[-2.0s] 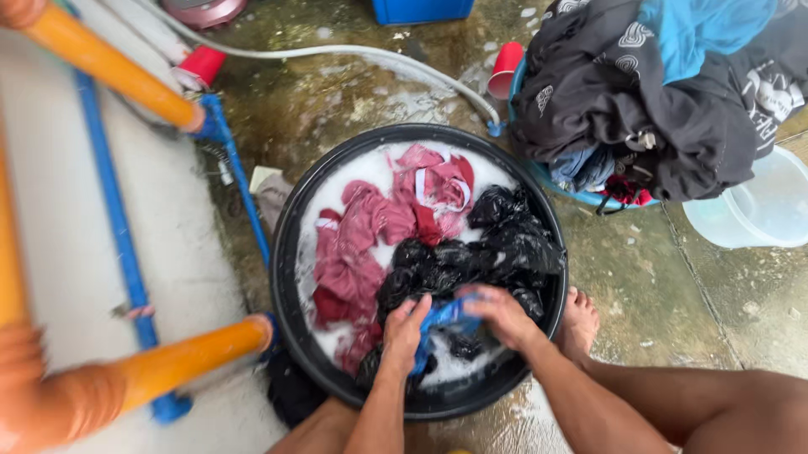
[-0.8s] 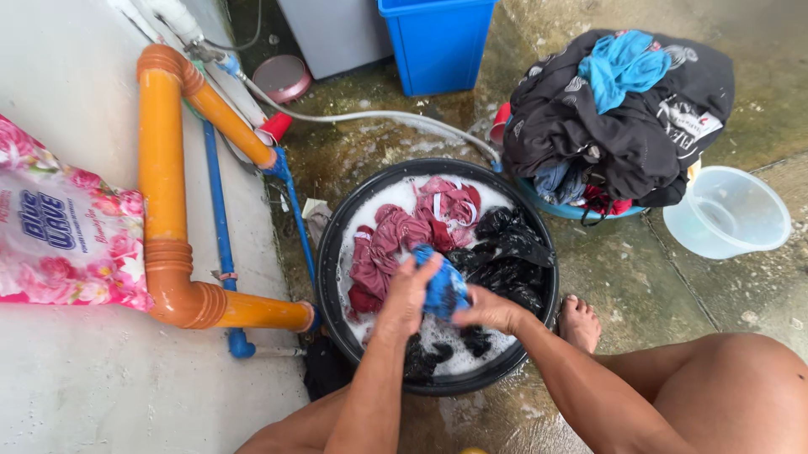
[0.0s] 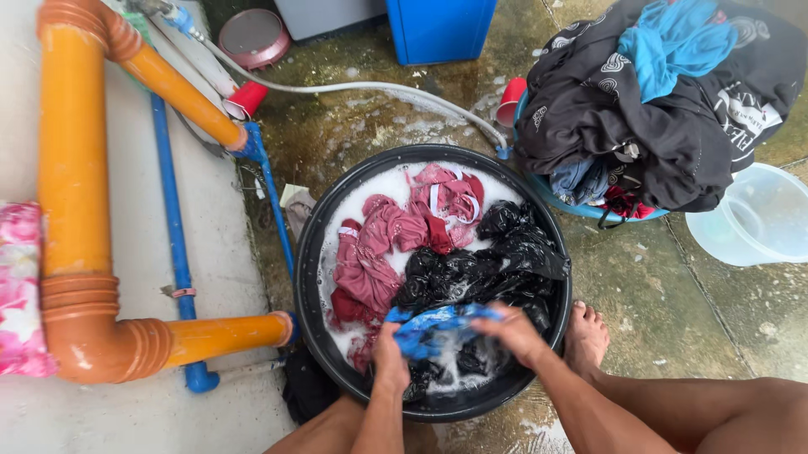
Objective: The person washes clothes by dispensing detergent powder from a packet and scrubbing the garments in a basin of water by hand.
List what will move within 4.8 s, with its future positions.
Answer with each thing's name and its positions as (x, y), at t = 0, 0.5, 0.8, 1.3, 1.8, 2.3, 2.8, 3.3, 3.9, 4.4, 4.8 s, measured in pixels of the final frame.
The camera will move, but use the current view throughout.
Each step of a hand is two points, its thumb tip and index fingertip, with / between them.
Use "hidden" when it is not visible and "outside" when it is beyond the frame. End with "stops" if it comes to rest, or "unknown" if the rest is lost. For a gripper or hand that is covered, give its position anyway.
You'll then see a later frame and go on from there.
blue and black patterned garment: (436, 325) (450, 314) (441, 316) (440, 322) (447, 316) (446, 342) (435, 320) (430, 344) (449, 338) (494, 299) (487, 329)
left hand: (405, 323)/(413, 323) (443, 292)/(458, 295) (419, 291)/(421, 296) (393, 312)/(409, 321) (437, 295)/(454, 297) (441, 360)/(431, 346) (416, 300)/(432, 304) (438, 308)/(447, 307) (449, 341)/(448, 314) (446, 323)/(440, 307) (455, 308)/(468, 317)
right hand: (471, 331)/(467, 323) (445, 291)/(457, 297) (457, 314)/(464, 305) (474, 309)/(466, 301) (431, 313)/(436, 313) (474, 357)/(476, 341) (447, 299)/(438, 311) (416, 375)/(435, 374) (453, 353)/(447, 325) (493, 303)/(488, 278) (499, 309)/(486, 283)

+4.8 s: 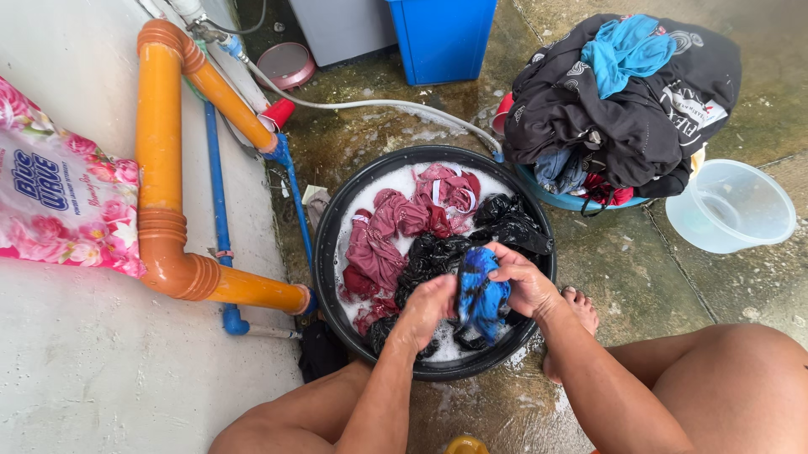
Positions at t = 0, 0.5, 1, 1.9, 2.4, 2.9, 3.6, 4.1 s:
blue and black patterned garment: (481, 293) (456, 300) (450, 300) (453, 301) (458, 327) (464, 310) (451, 310) (457, 298)
left hand: (454, 277)/(466, 287) (444, 280)/(442, 286) (408, 282)/(414, 283) (436, 313)/(434, 316) (445, 353)/(445, 353) (419, 272)/(439, 274) (441, 321)/(439, 317) (432, 316)/(429, 318)
right hand: (491, 275)/(480, 254) (451, 292)/(452, 279) (489, 287)/(486, 288) (469, 301)/(469, 296) (473, 343)/(476, 336) (412, 296)/(408, 300) (462, 294)/(470, 293) (485, 258)/(468, 258)

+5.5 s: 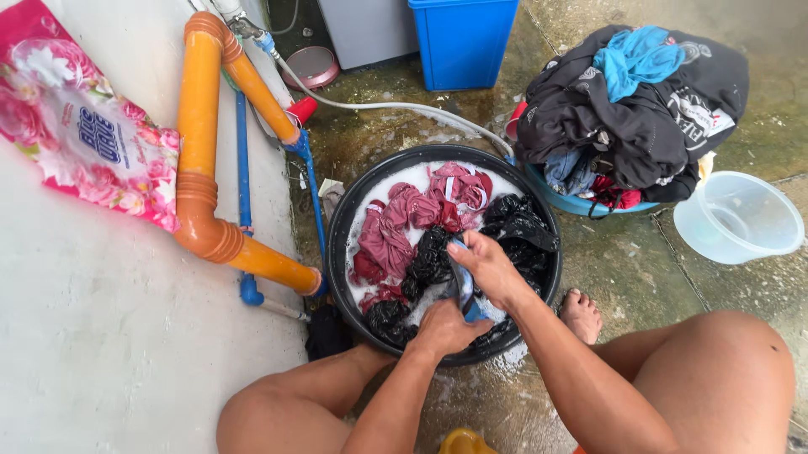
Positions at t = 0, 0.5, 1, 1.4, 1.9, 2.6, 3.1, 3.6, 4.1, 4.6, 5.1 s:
blue and black patterned garment: (465, 288) (444, 295) (446, 289) (453, 279) (456, 290) (445, 292) (443, 313) (433, 290) (447, 291) (451, 314) (449, 290)
left hand: (486, 322)/(467, 296) (432, 269)/(448, 273) (430, 289)/(434, 281) (447, 301)/(447, 289) (459, 321)/(464, 309) (424, 292)/(416, 295) (442, 333)/(441, 331) (425, 265)/(436, 270) (439, 267)/(450, 274) (454, 344)/(446, 344) (402, 285)/(415, 289)
right hand: (450, 245)/(459, 254) (474, 266)/(446, 271) (503, 240)/(474, 244) (494, 223)/(484, 230) (473, 244)/(471, 242) (476, 255)/(479, 262) (465, 330)/(473, 308) (431, 270)/(428, 278) (429, 309)/(431, 309) (474, 326)/(477, 318) (473, 256)/(461, 258)

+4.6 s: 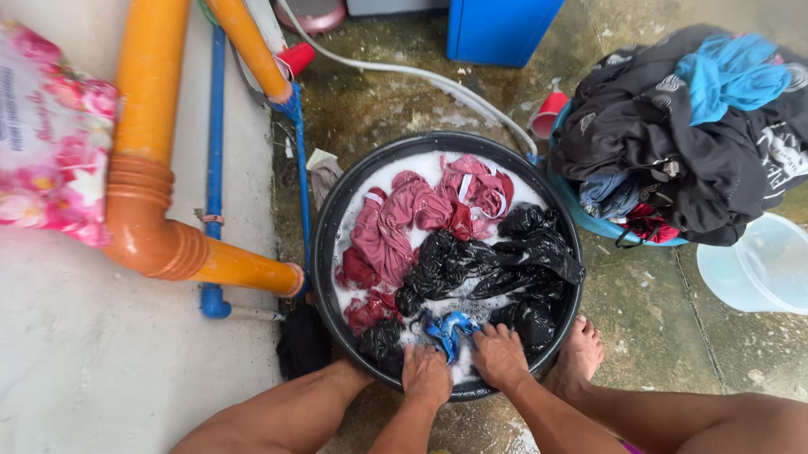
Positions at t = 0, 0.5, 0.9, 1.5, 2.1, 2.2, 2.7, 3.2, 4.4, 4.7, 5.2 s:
blue and black patterned garment: (451, 330) (457, 311) (465, 324) (454, 307) (484, 320) (487, 323) (475, 321) (438, 328) (463, 321) (471, 302) (472, 314)
left hand: (449, 365)/(440, 362) (403, 295)/(416, 300) (458, 277)/(470, 284) (443, 299)/(454, 293) (469, 356)/(470, 340) (464, 336)/(468, 326) (465, 339)/(473, 334) (422, 313)/(421, 291) (433, 322)/(425, 320) (420, 284)/(428, 287) (475, 287)/(485, 290)
right hand: (475, 350)/(479, 340) (494, 279)/(478, 278) (464, 281)/(459, 288) (486, 304)/(508, 281) (509, 273)/(506, 277) (514, 269)/(508, 266) (488, 301)/(482, 272) (470, 349)/(472, 334) (496, 328)/(509, 321) (529, 275)/(510, 279) (457, 311)/(462, 316)

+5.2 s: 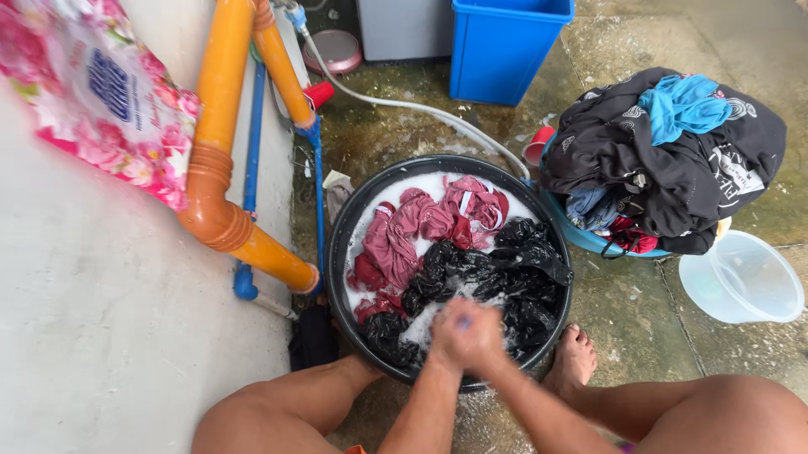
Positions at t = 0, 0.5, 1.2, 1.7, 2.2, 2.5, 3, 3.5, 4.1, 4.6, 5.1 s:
blue and black patterned garment: (463, 323) (443, 320) (465, 310) (454, 326) (460, 340) (446, 331) (453, 322) (484, 304) (482, 302) (463, 366) (480, 342)
left hand: (467, 300)/(476, 304) (438, 339)/(429, 347) (451, 344)/(448, 327) (487, 322)/(489, 328) (450, 314)/(444, 312) (440, 366)/(429, 357) (459, 304)/(459, 296) (468, 323)/(468, 317) (440, 291)/(460, 292) (462, 321)/(464, 329) (499, 363)/(479, 374)
right hand: (449, 317)/(454, 322) (471, 333)/(481, 318) (487, 298)/(493, 298) (437, 319)/(446, 320) (483, 295)/(500, 299) (481, 346)/(473, 325) (460, 310)/(450, 312) (517, 255)/(495, 255) (531, 256)/(504, 256) (458, 317)/(458, 326) (486, 278)/(480, 301)

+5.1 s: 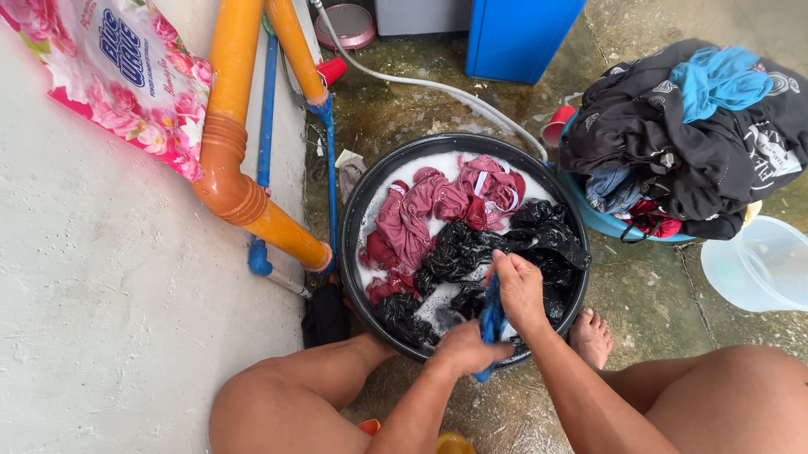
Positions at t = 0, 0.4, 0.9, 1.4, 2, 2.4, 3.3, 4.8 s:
blue and black patterned garment: (491, 318) (464, 303) (450, 285) (456, 317) (426, 290) (435, 314) (451, 293) (462, 303)
left hand: (510, 339)/(489, 350) (476, 299)/(472, 299) (416, 258)/(429, 263) (463, 340)/(447, 341) (394, 271)/(411, 273) (437, 296)/(445, 298) (420, 250)/(435, 262) (469, 284)/(473, 287)
right hand: (499, 254)/(492, 277) (490, 272)/(478, 261) (501, 274)/(499, 265) (477, 349)/(480, 315) (432, 296)/(429, 283) (434, 310)/(442, 311) (473, 302)/(469, 289) (474, 306)/(458, 259)

